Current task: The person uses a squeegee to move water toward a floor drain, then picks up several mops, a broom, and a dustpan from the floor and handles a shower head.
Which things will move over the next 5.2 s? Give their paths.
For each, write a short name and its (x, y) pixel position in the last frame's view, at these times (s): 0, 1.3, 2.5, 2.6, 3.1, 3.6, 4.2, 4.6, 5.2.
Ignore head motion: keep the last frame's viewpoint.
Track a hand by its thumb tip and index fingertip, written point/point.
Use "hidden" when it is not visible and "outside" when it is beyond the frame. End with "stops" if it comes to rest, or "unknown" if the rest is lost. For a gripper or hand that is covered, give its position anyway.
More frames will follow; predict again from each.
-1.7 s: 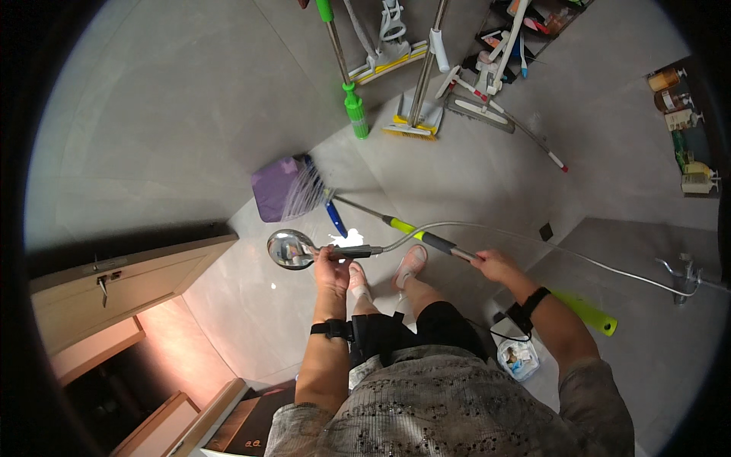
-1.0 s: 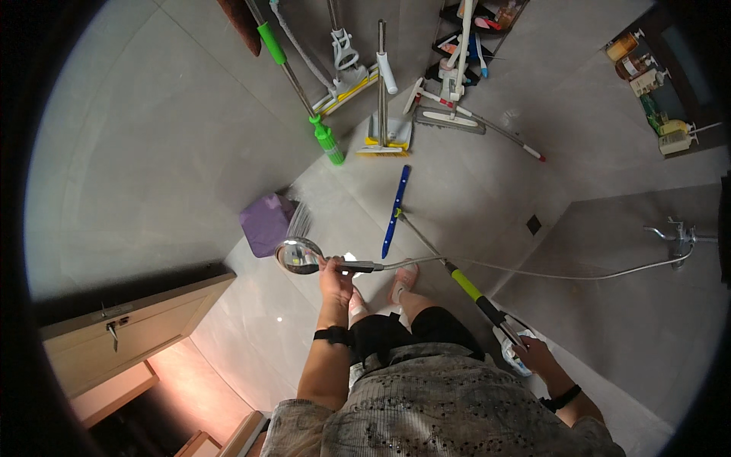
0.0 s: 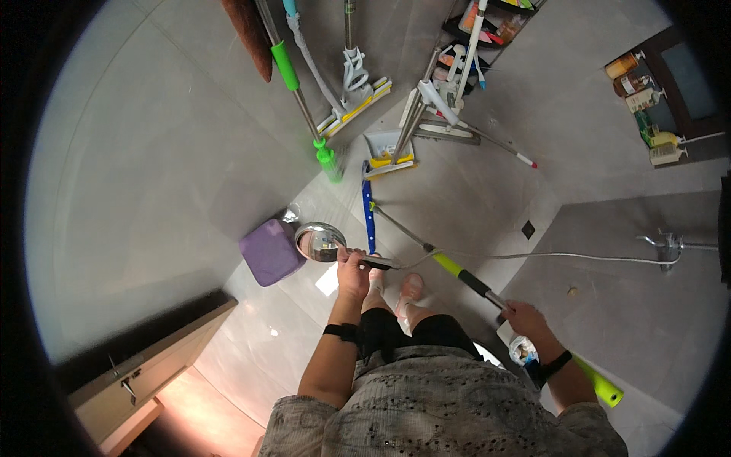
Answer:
chrome handheld shower head: (321, 242) (392, 142) (480, 139) (481, 141) (497, 132) (502, 131) (509, 139) (494, 139) (496, 150)
blue squeegee with lime-green handle: (460, 273) (425, 241) (437, 236) stops
yellow and grey broom and dustpan set: (392, 152) (392, 152) (398, 144) (398, 147) (412, 142) (398, 142) (370, 167) (368, 170) (368, 177)
left hand: (360, 255)/(350, 252) (418, 171)/(419, 181) (417, 110)/(390, 100) (415, 108)/(392, 97) (421, 110)/(414, 92) (361, 139)/(344, 131) (273, 300)/(267, 293) (271, 324)/(265, 317) (263, 331)/(255, 322)
right hand: (507, 309)/(510, 306) (480, 261)/(479, 244) (493, 170)/(495, 167) (494, 172)/(496, 169) (504, 163)/(507, 162) (503, 160)/(507, 162) (499, 162)/(502, 166) (483, 165)/(486, 168) (483, 173)/(487, 178)

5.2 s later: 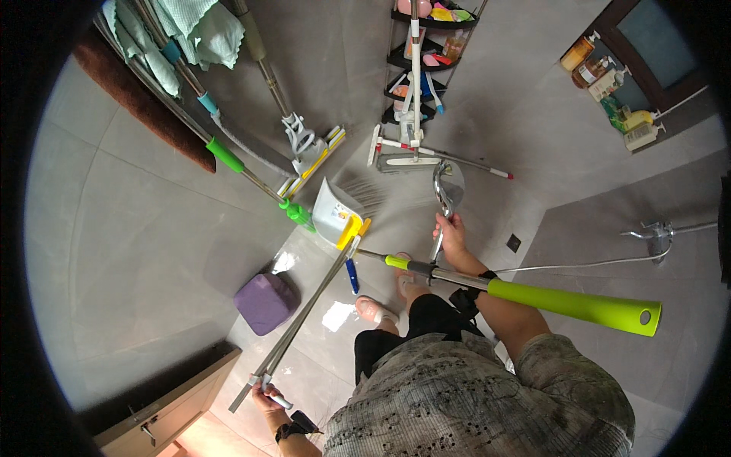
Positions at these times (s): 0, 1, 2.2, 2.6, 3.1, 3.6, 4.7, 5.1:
chrome handheld shower head: (448, 186) (413, 200) (393, 216) (403, 206) (390, 220) (388, 219) (362, 234) (338, 224)
blue squeegee with lime-green handle: (411, 265) (411, 265) (411, 265) (411, 265) (411, 265) (411, 265) (411, 265) (419, 302)
yellow and grey broom and dustpan set: (342, 223) (319, 274) (306, 304) (307, 291) (308, 259) stops
left hand: (257, 380)/(250, 372) (228, 379)/(214, 366) (264, 294)/(248, 278) (235, 271)/(224, 262) (240, 283)/(229, 279) (256, 307)/(236, 306) (391, 239)/(395, 234) (363, 231)/(367, 234)
right hand: (437, 213)/(443, 217) (425, 229)/(434, 224) (411, 243)/(421, 242) (414, 236)/(422, 232) (409, 243)/(415, 234) (409, 241)/(415, 230) (404, 259)/(409, 244) (444, 305)/(433, 309)

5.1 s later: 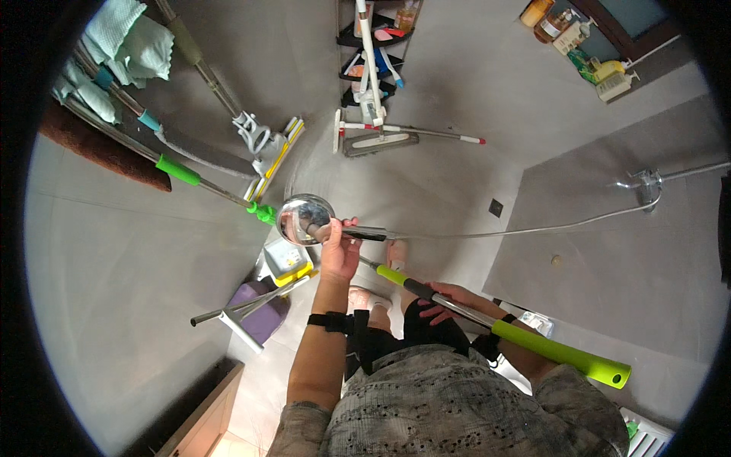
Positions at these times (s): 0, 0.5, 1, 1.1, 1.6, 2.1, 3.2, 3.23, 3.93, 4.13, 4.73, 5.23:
chrome handheld shower head: (306, 219) (295, 232) (330, 214) (347, 207) (380, 209) (398, 176) (360, 110) (361, 106) (370, 75) (373, 83) (401, 95) (416, 81)
blue squeegee with lime-green handle: (409, 283) (396, 242) (444, 233) (480, 232) (529, 249) (479, 225) (508, 212) (507, 206) (483, 121) (499, 159) (510, 202) (528, 207)
left hand: (333, 222)/(339, 224) (326, 237)/(330, 240) (358, 214)/(362, 217) (368, 215)/(372, 219) (403, 217)/(408, 220) (420, 194)/(420, 198) (384, 127)/(381, 128) (384, 123)/(380, 123) (389, 92)/(387, 93) (390, 100)/(388, 101) (414, 116)/(411, 118) (428, 102)/(426, 103)
right hand: (433, 286)/(422, 291) (416, 256)/(422, 260) (473, 246)/(474, 250) (502, 247)/(502, 250) (547, 275)/(537, 262) (495, 243)/(486, 241) (532, 244)/(518, 237) (531, 239)/(516, 232) (499, 148)/(496, 152) (510, 191)/(506, 192) (514, 233)/(515, 239) (523, 242)/(533, 228)

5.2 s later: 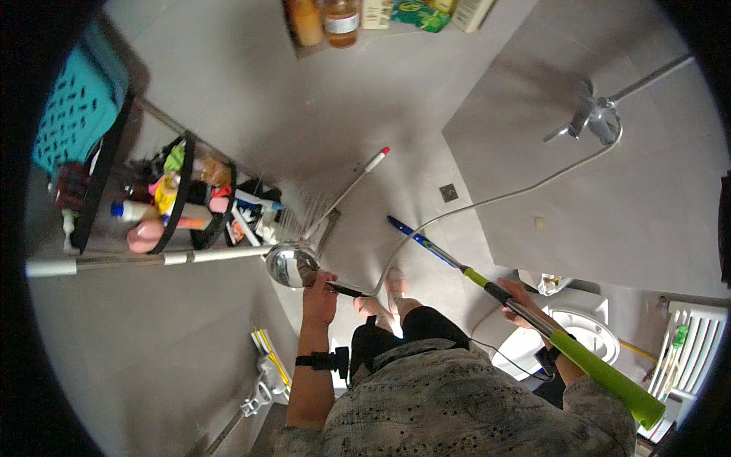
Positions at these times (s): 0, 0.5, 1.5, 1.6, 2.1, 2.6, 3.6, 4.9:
chrome handheld shower head: (292, 265) (323, 236) (446, 197) (463, 190) (459, 186) (490, 201) (467, 221) (379, 238)
blue squeegee with lime-green handle: (488, 286) (535, 221) stops
white flat mop with grey pad: (177, 258) (177, 258) (177, 258) (177, 258) (177, 258) (177, 258) (177, 258) (263, 373)
red and white mop: (340, 197) (340, 197) (340, 197) (340, 197) (344, 193) (366, 212) (354, 202) (339, 222)
left hand: (322, 274)/(322, 273) (350, 244)/(349, 245) (350, 224)/(349, 223) (352, 219)/(346, 218) (337, 210)/(328, 202) (336, 228)/(333, 225) (340, 226)/(331, 212) (288, 324)/(286, 326)
right hand: (502, 304)/(503, 279) (557, 206)/(553, 215) (406, 217)/(412, 213) (416, 209)/(424, 206) (418, 202)/(427, 201) (475, 206)/(483, 206) (434, 254)/(440, 249) (403, 263)/(402, 253)

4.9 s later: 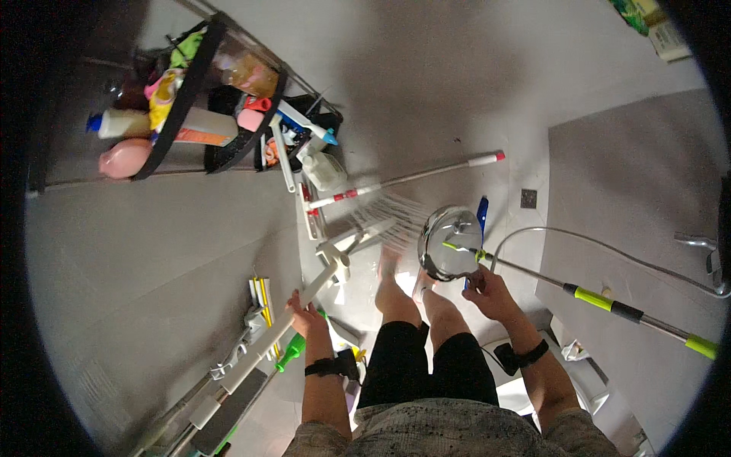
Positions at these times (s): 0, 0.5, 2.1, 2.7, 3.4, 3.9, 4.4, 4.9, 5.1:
chrome handheld shower head: (450, 243) (370, 257) (488, 259) (496, 275) (555, 319) (422, 296) (298, 273) (218, 244) (222, 251)
white flat mop with grey pad: (246, 366) (234, 397) (183, 268) stops
red and white mop: (400, 179) (400, 179) (403, 181) (439, 212) (344, 165) (273, 358) (272, 386) (263, 398) (270, 384)
left hand: (295, 294)/(292, 294) (289, 325)/(291, 325) (378, 202)/(375, 186) (395, 238)/(390, 224) (381, 203)/(375, 204) (335, 302)/(333, 301) (304, 329)/(305, 328) (283, 349)/(289, 347) (282, 349)/(286, 351)
right hand: (465, 291)/(468, 274) (396, 300)/(399, 280) (465, 262)/(460, 257) (462, 291)/(465, 285) (500, 331)/(508, 329) (439, 332)/(442, 317) (358, 303)/(353, 285) (279, 278)/(277, 264) (280, 284)/(279, 269)

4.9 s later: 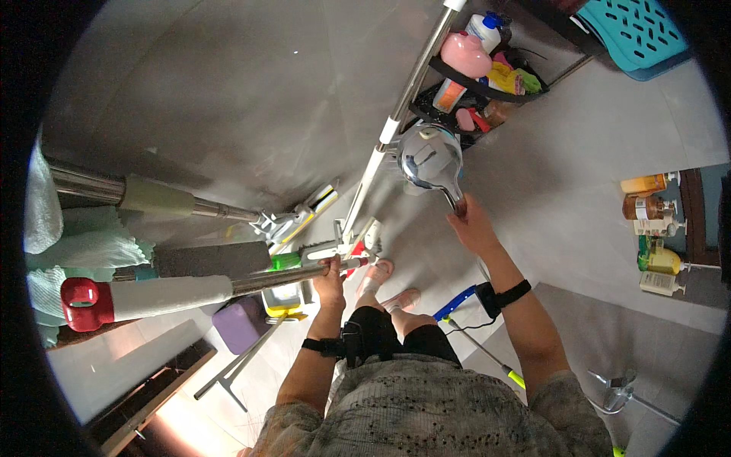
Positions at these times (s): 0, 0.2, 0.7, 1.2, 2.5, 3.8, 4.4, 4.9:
chrome handheld shower head: (429, 157) (421, 161) (422, 178) (424, 182) (374, 201) (420, 244) (413, 245) (403, 230)
blue squeegee with lime-green handle: (516, 379) (516, 379) (516, 379) (516, 379) (516, 379) (495, 404) (458, 346) (460, 288)
red and white mop: (268, 280) (295, 274) (283, 271) (309, 229) (311, 217) stops
left hand: (336, 257)/(334, 259) (333, 256)/(330, 260) (311, 265)/(309, 269) (301, 233)/(278, 233) (395, 229)/(394, 238) (426, 279)/(423, 273) (426, 281)/(423, 273) (419, 261)/(416, 257)
right hand: (450, 216)/(458, 209) (442, 219)/(451, 212) (438, 232)/(448, 226) (435, 235)/(444, 227) (508, 414)/(523, 405) (499, 426)/(501, 427) (458, 379)/(468, 371) (466, 323)/(469, 315)

